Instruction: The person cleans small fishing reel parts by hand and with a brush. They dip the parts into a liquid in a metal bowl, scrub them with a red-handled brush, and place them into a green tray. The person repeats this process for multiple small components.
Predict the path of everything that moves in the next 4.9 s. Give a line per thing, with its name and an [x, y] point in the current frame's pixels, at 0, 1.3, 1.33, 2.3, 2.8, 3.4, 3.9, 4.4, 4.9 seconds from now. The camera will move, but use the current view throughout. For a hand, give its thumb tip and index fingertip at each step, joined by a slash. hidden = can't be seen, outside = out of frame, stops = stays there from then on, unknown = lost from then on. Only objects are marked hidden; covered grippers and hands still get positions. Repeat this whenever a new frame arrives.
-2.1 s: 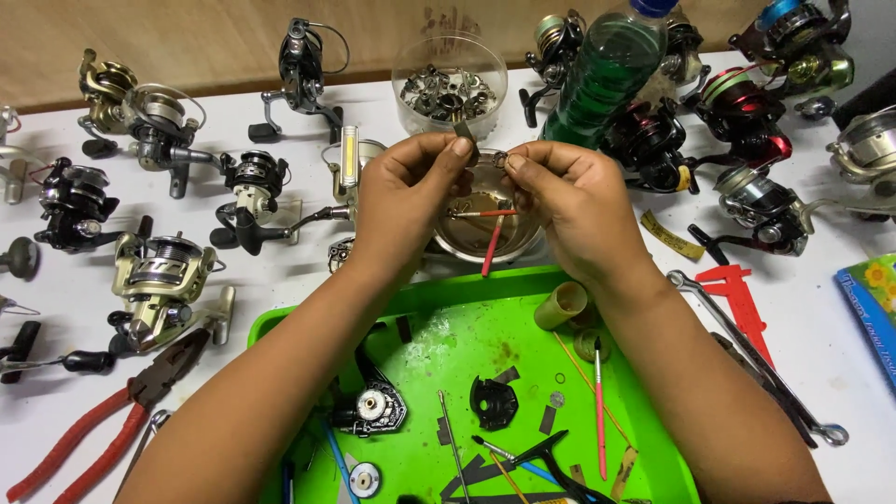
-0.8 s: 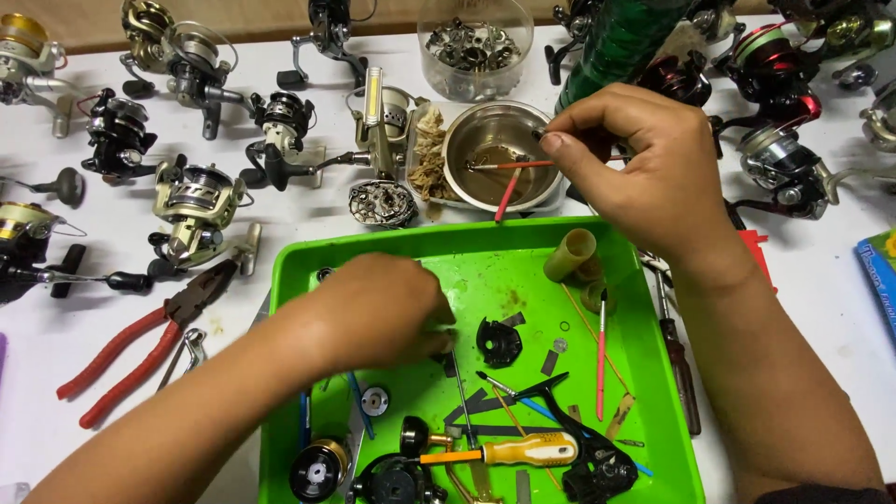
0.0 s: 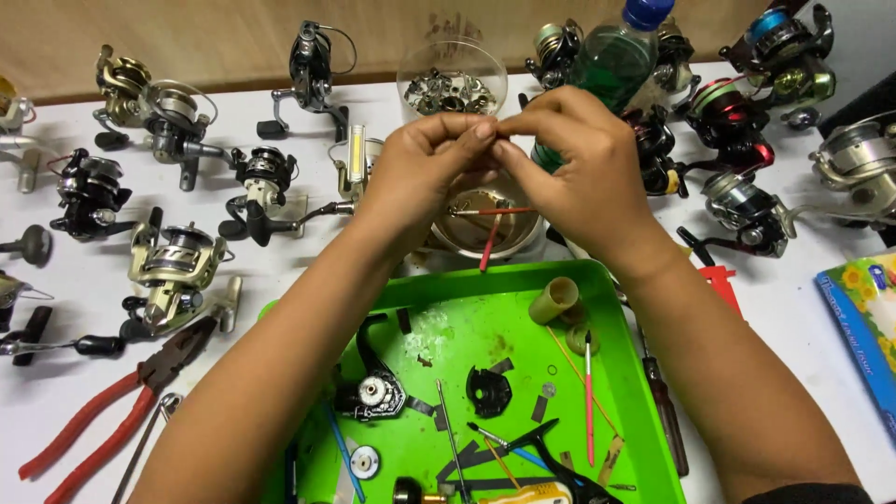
long orange-red paintbrush: [511, 210] [524, 189] [519, 185] [575, 162] [574, 178] stops
small metal ring-shaped reel part: [497, 130] [468, 152] [469, 152] [466, 163] stops
left hand: [488, 131]/[495, 128] [472, 162]/[468, 140] [472, 163]/[467, 140] [467, 177]/[467, 155] stops
right hand: [499, 141]/[500, 130] [520, 200]/[520, 187] [515, 198]/[513, 184] [523, 164]/[551, 159] [515, 169]/[530, 169] [513, 169]/[527, 171] [515, 161]/[527, 168] [522, 160]/[532, 165] [518, 166]/[525, 171]

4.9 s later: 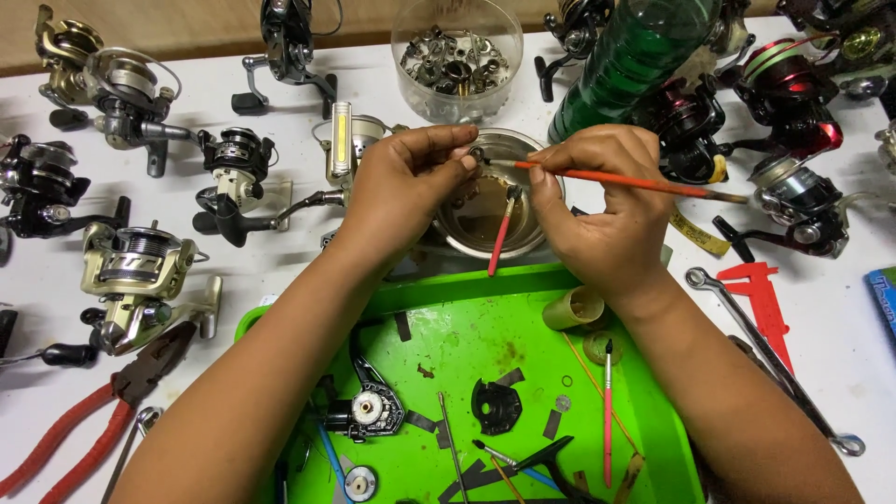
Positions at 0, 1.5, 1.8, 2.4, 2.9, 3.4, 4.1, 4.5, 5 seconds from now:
long orange-red paintbrush: [619, 179] [611, 178] [613, 177] [536, 167] [623, 158] [607, 174] [579, 139] [536, 168] [620, 169]
right hand: [538, 159]/[547, 166] [532, 157]/[546, 162] [530, 162]/[540, 167] [509, 199]/[508, 197] [538, 148]/[548, 156] [523, 157]/[532, 163] [521, 174]/[522, 173] [511, 196]/[510, 188] [535, 154]/[540, 157]

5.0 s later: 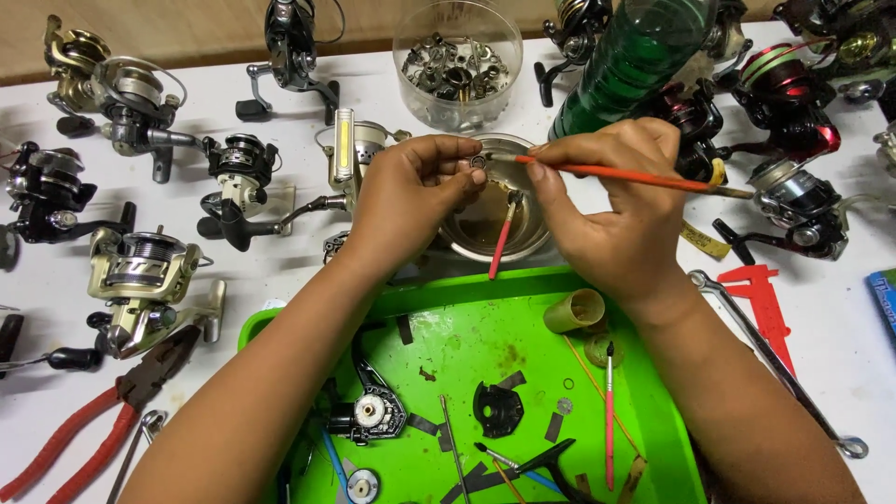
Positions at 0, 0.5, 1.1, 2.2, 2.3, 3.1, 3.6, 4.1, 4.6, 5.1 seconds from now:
long orange-red paintbrush: [619, 174] [603, 184] [606, 182] [619, 171] [629, 159] [632, 170] [594, 202] [588, 210] [586, 224] [592, 215]
right hand: [535, 159]/[540, 162] [520, 170]/[529, 171] [527, 164]/[534, 164] [534, 167]/[536, 170] [549, 149]/[551, 157] [545, 152]/[553, 157] [510, 175]/[515, 177] [506, 188]/[513, 186] [507, 197]/[507, 195] [517, 188]/[516, 189]

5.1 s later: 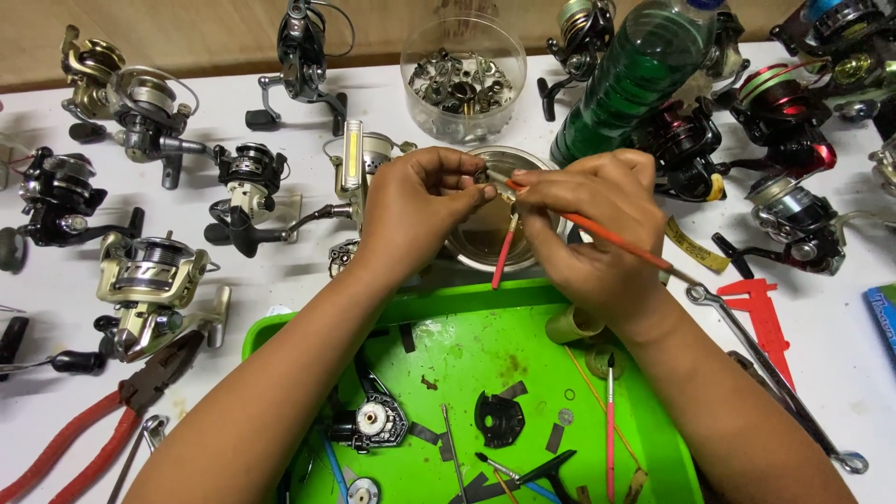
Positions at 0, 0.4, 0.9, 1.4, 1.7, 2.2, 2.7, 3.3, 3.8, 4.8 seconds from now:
long orange-red paintbrush: [594, 227] [603, 216] [604, 203] [624, 167] [554, 172] [574, 166] [624, 188] [607, 192] [599, 205] [611, 197]
left hand: [495, 193]/[484, 170] [494, 193]/[483, 169] [486, 190]/[485, 170] [483, 170]/[489, 171] [481, 175]/[483, 156] [473, 179]/[479, 158] [490, 189]/[487, 159] stops
right hand: [521, 199]/[519, 200] [525, 183]/[528, 190] [532, 184]/[531, 191] [550, 164]/[551, 174] [518, 197]/[517, 192] [527, 188]/[531, 180] [535, 175]/[544, 176] [520, 189]/[523, 181] [519, 193]/[522, 187] [534, 183]/[536, 184]

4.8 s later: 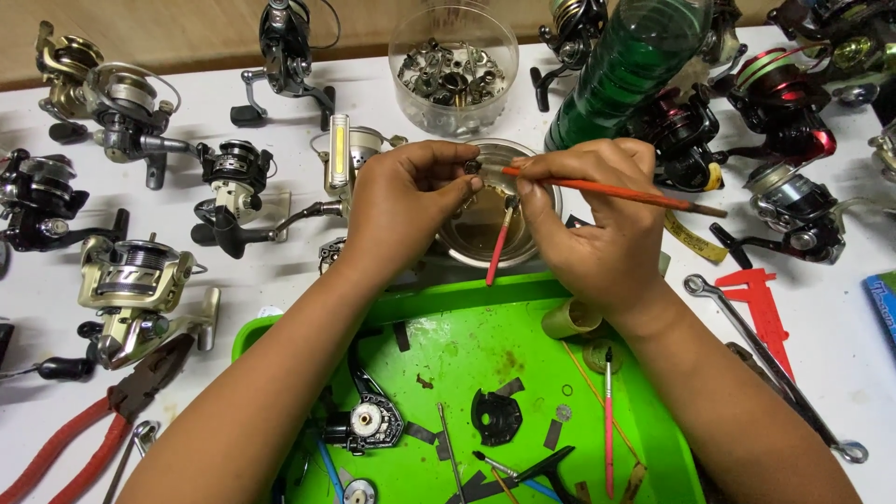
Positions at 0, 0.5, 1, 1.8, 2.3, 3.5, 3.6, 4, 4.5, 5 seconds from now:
long orange-red paintbrush: [605, 189] [612, 184] [606, 182] [612, 173] [606, 183] [564, 157] [538, 184] [545, 177] [622, 134] [600, 175]
left hand: [478, 181]/[477, 154] [479, 182]/[480, 157] [483, 190]/[480, 160] [488, 194]/[478, 166] [483, 187]/[483, 153] [470, 182]/[479, 157] [470, 184]/[485, 159] [473, 198]/[480, 166] [469, 190]/[473, 161] [467, 190]/[472, 157]
right hand: [525, 176]/[528, 178] [529, 169]/[531, 172] [525, 177]/[525, 182] [532, 170]/[532, 175] [526, 169]/[528, 171] [526, 191]/[519, 183] [511, 216]/[509, 205] [522, 204]/[515, 192] [525, 154]/[522, 152] [513, 174]/[513, 172]

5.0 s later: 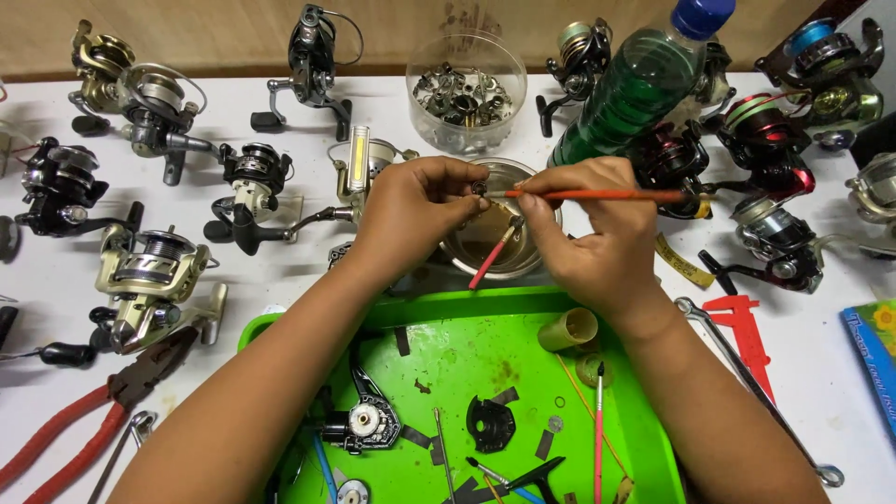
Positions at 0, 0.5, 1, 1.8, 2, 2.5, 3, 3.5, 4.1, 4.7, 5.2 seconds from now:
long orange-red paintbrush: [602, 195] [606, 193] [605, 201] [606, 205] [610, 206] [610, 206] [627, 178] [528, 200] [630, 170] [607, 191] [626, 185]
left hand: [475, 203]/[481, 173] [479, 202]/[481, 170] [480, 202]/[481, 172] [480, 201]/[482, 169] [483, 200]/[487, 169] [480, 201]/[482, 170] [481, 201]/[480, 173] [474, 192]/[485, 161] [492, 209]/[488, 182] stops
right hand: [522, 190]/[523, 188] [530, 185]/[532, 182] [525, 188]/[528, 187] [528, 185]/[532, 183] [529, 186]/[532, 186] [528, 187]/[531, 187] [555, 167]/[559, 166] [508, 222]/[503, 214] [541, 179]/[545, 184] [524, 185]/[527, 184] [535, 182]/[539, 187]

